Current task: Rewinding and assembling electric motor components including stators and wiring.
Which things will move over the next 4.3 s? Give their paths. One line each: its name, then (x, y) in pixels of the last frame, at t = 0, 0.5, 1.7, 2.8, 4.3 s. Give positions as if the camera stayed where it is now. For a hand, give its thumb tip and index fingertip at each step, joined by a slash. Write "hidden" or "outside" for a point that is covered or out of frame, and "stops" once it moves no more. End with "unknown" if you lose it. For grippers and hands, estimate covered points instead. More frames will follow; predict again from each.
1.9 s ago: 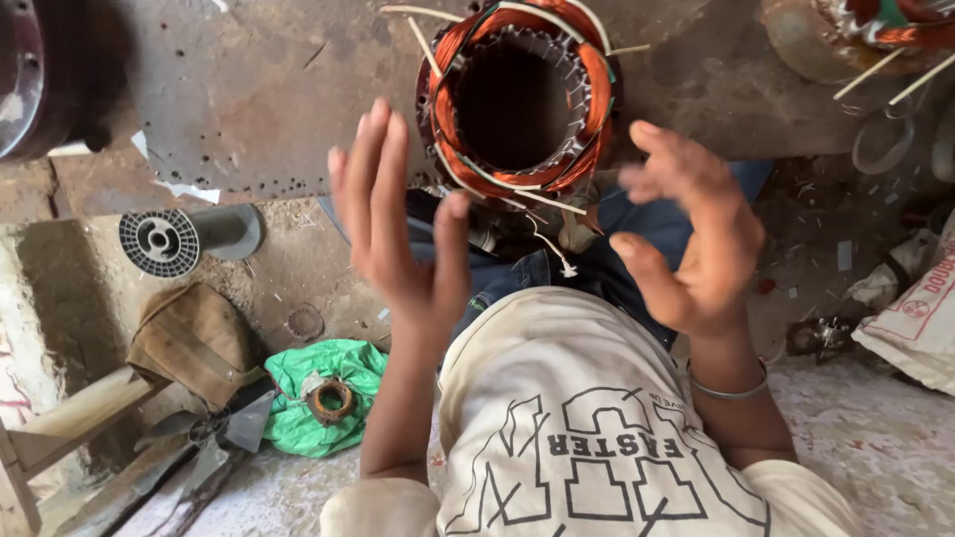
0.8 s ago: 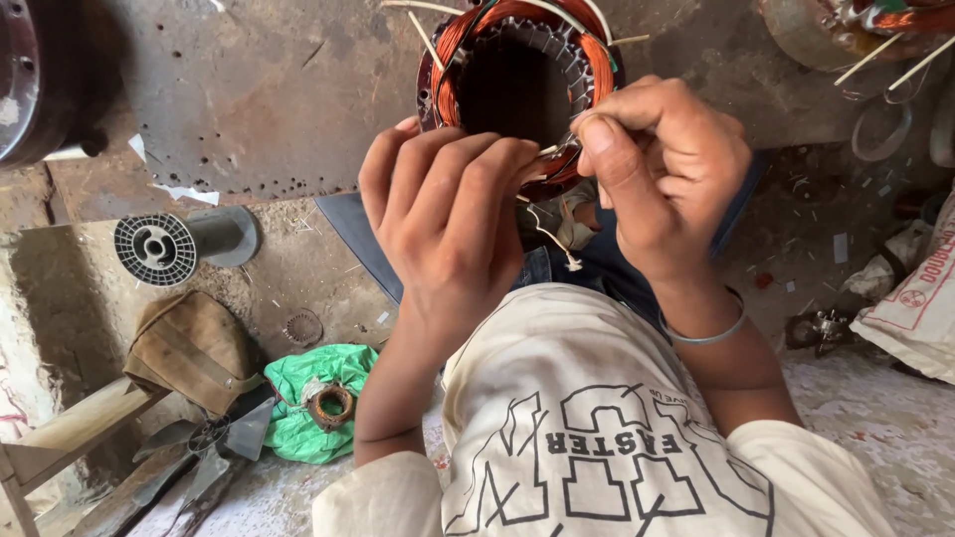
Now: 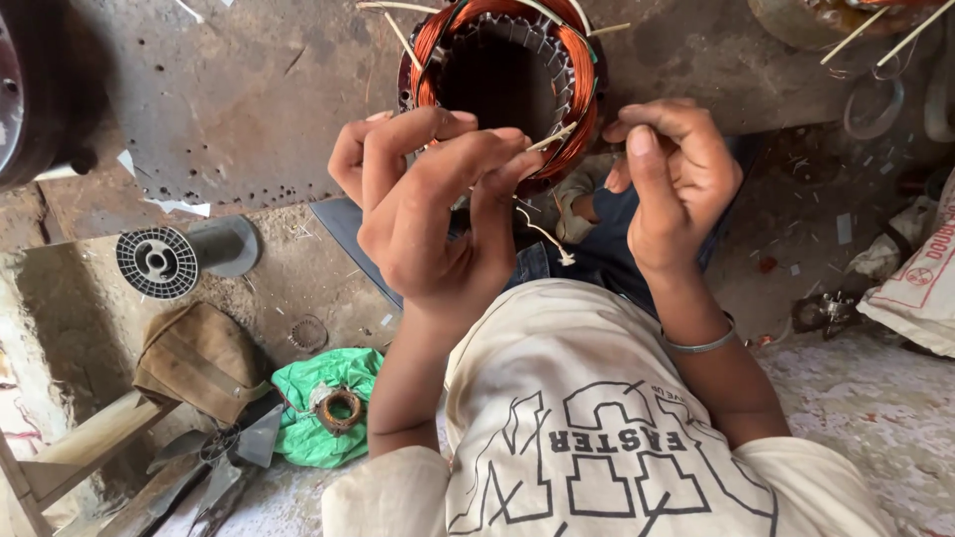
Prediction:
small stator with copper windings and sleeved leads: (501, 90) (491, 98) (495, 98) (487, 103) (531, 96)
left hand: (520, 149)/(501, 145) (467, 171)/(470, 154) (439, 162)/(458, 156) (418, 167)/(452, 174) (541, 213)/(545, 181)
right hand: (644, 132)/(633, 119) (519, 173)/(521, 130) (521, 187)/(517, 176) (529, 180)/(509, 173) (604, 146)/(607, 125)

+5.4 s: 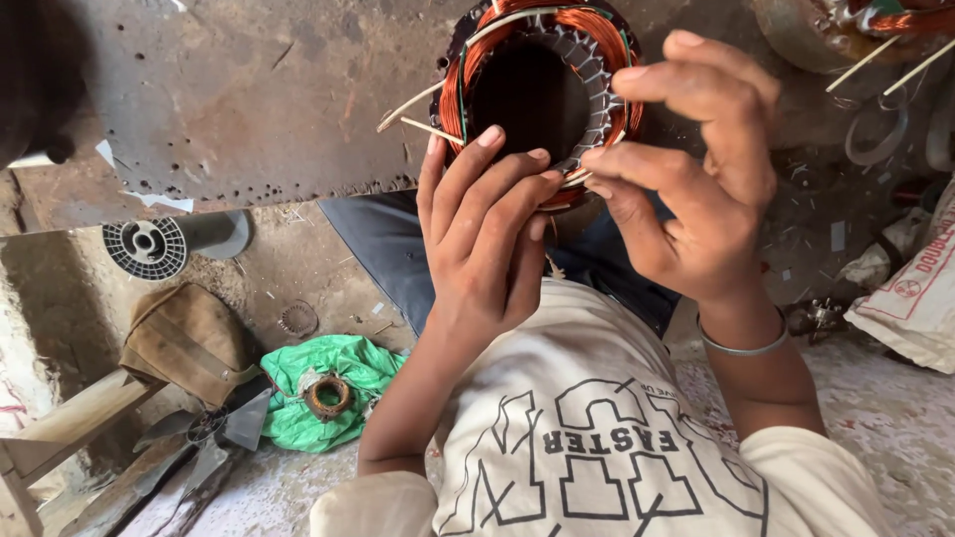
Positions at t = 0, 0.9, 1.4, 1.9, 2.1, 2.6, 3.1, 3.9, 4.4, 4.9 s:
small stator with copper windings and sleeved leads: (537, 101) (535, 92) (546, 102) (544, 104) (547, 107) (565, 105) (562, 105) (559, 109) (568, 109) (557, 110)
left hand: (534, 209)/(546, 173) (532, 202)/(546, 176) (543, 208)/(554, 177) (595, 201)/(589, 191) (590, 198)/(599, 192) (624, 193)/(652, 167) (631, 181)/(634, 172) (624, 182)/(645, 171) (504, 232)/(505, 234) (489, 249)/(496, 242)
right hand: (590, 174)/(599, 156) (578, 185)/(599, 167) (652, 191)/(672, 164) (600, 179)/(616, 171) (610, 179)/(618, 177) (657, 156)/(692, 118) (676, 165)/(675, 142) (668, 165)/(705, 136) (657, 147)/(657, 154) (650, 139)/(657, 150)

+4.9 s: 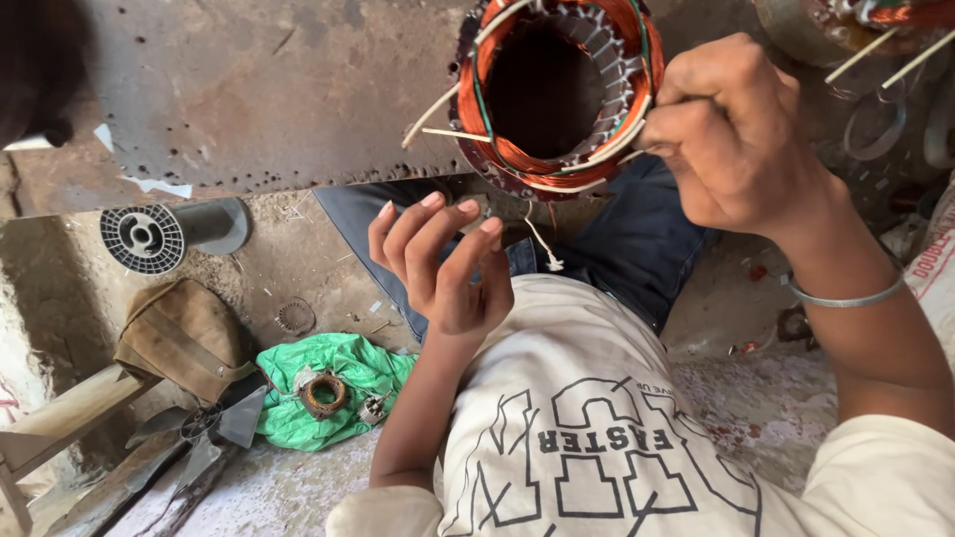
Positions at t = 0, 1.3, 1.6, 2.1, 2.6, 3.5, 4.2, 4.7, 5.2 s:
small stator with copper windings and sleeved leads: (557, 92) (558, 89) (564, 90) (561, 96) (561, 94) (564, 89) (580, 87) (559, 94) (563, 87)
left hand: (484, 233)/(490, 224) (488, 239)/(497, 228) (485, 237)/(494, 227) (494, 238)/(498, 223) (521, 208)/(525, 205) (567, 190)/(557, 178) (607, 158)/(640, 159) (537, 233)/(493, 230) (584, 194)/(577, 151)
right hand: (649, 125)/(655, 135) (666, 127)/(673, 139) (661, 114)/(687, 83) (657, 130)/(666, 129) (623, 129)/(657, 133) (617, 152)/(660, 152) (681, 120)/(685, 131) (649, 131)/(643, 147) (628, 156)/(644, 159)

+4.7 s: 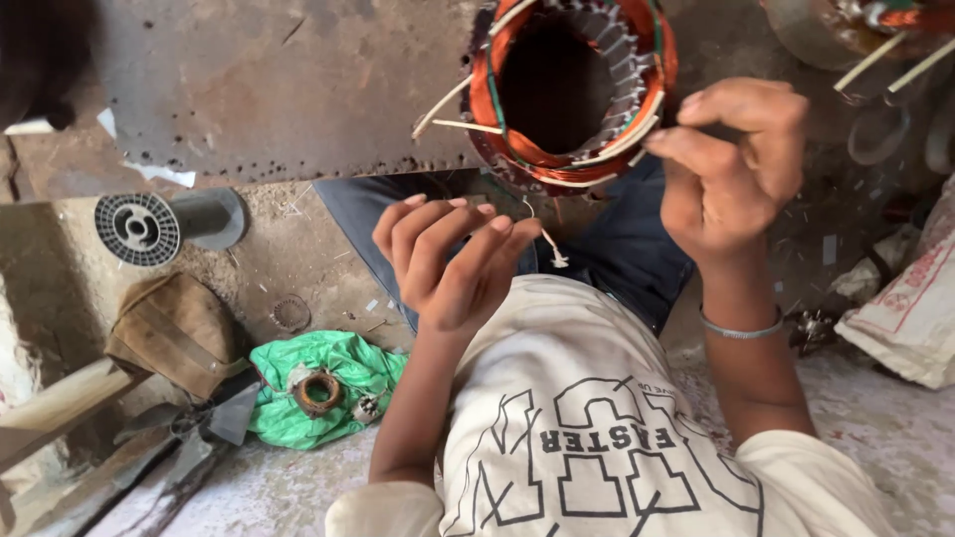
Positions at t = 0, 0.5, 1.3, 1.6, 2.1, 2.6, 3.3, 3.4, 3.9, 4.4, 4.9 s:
left hand: (543, 226)/(500, 222) (592, 187)/(587, 143) (610, 179)/(591, 144) (606, 174)/(589, 149) (614, 187)/(595, 177) (605, 200)/(607, 178) (594, 191)/(602, 173) (607, 193)/(603, 177) (604, 185)/(589, 158) (600, 177)/(580, 149) (578, 212)/(573, 176)
right hand: (658, 126)/(652, 141) (637, 150)/(653, 153) (630, 161)/(643, 164) (643, 152)/(646, 165) (641, 159)/(646, 173) (638, 155)/(643, 171) (656, 169)/(663, 162) (666, 165)/(676, 150) (634, 177)/(672, 150) (597, 162)/(615, 149) (627, 153)/(628, 123)

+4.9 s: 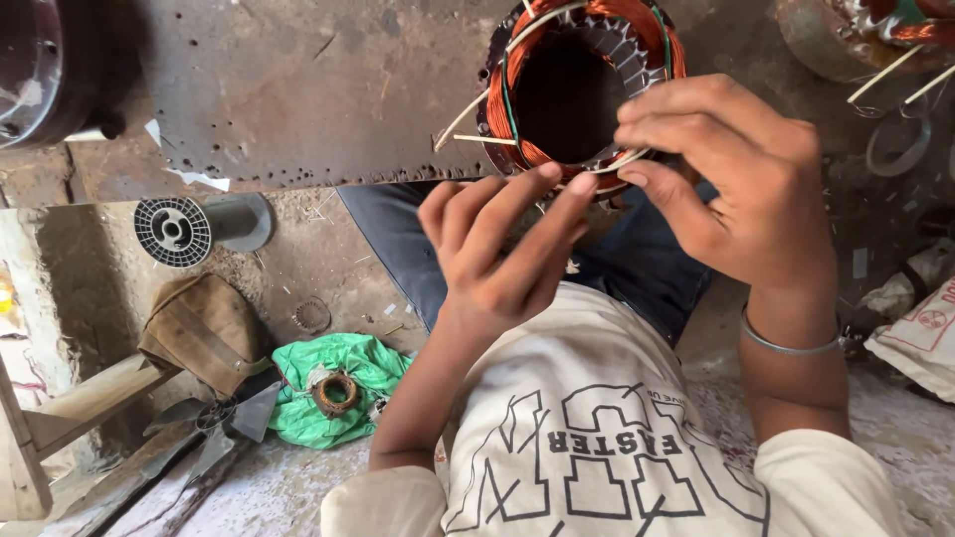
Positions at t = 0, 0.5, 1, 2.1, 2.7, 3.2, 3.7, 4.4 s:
small stator with copper windings and sleeved leads: (580, 95) (583, 92) (584, 92) (584, 99) (580, 85) (593, 82) (541, 90) (541, 90)
left hand: (586, 215)/(580, 180) (616, 194)/(589, 168) (602, 205)/(592, 178) (541, 251)/(502, 218) (504, 37)/outside (594, 257)/(498, 155) (482, 197)/(452, 132) (632, 178)/(601, 172)
right hand: (633, 158)/(634, 129) (624, 190)/(635, 156) (611, 183)/(628, 164) (757, 130)/(748, 52) (632, 324)/(632, 237) (736, 128)/(730, 117) (599, 269)/(618, 220) (659, 386)/(670, 354)

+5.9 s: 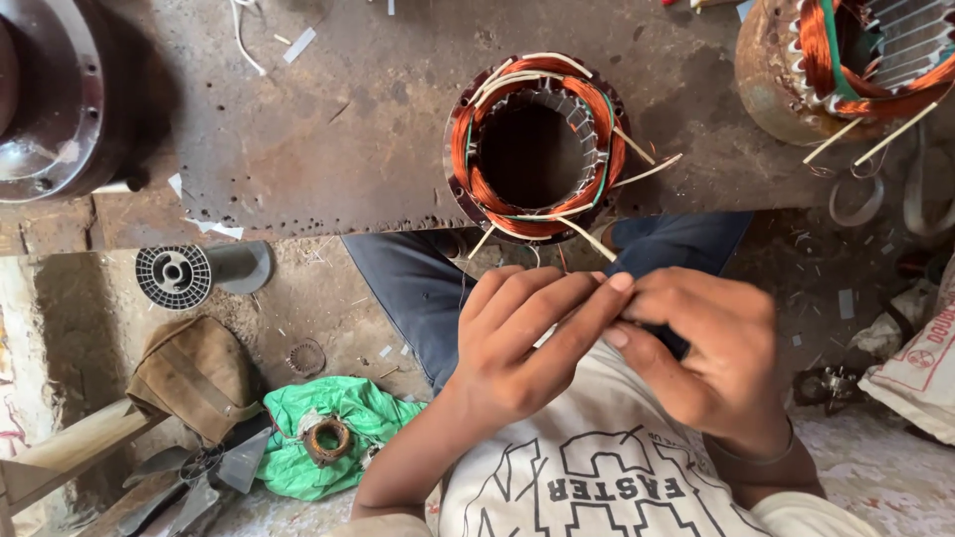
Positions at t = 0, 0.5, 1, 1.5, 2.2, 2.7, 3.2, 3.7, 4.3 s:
small stator with copper windings and sleeved leads: (536, 149) (536, 149) (536, 149) (536, 149) (574, 118) stops
left hand: (598, 319)/(623, 274) (585, 313)/(590, 297) (581, 327)/(591, 293) (517, 334)/(488, 317) (531, 272)/(517, 218) (558, 291)/(581, 264) (538, 280)/(554, 256) (595, 291)/(591, 267) (614, 301)/(641, 268)
right hand: (615, 327)/(622, 310) (634, 236)/(624, 223) (594, 343)/(590, 331) (618, 281)/(638, 241) (671, 210)/(715, 99) (582, 311)/(584, 289) (582, 281)/(579, 265) (603, 314)/(607, 280) (654, 359)/(657, 345)

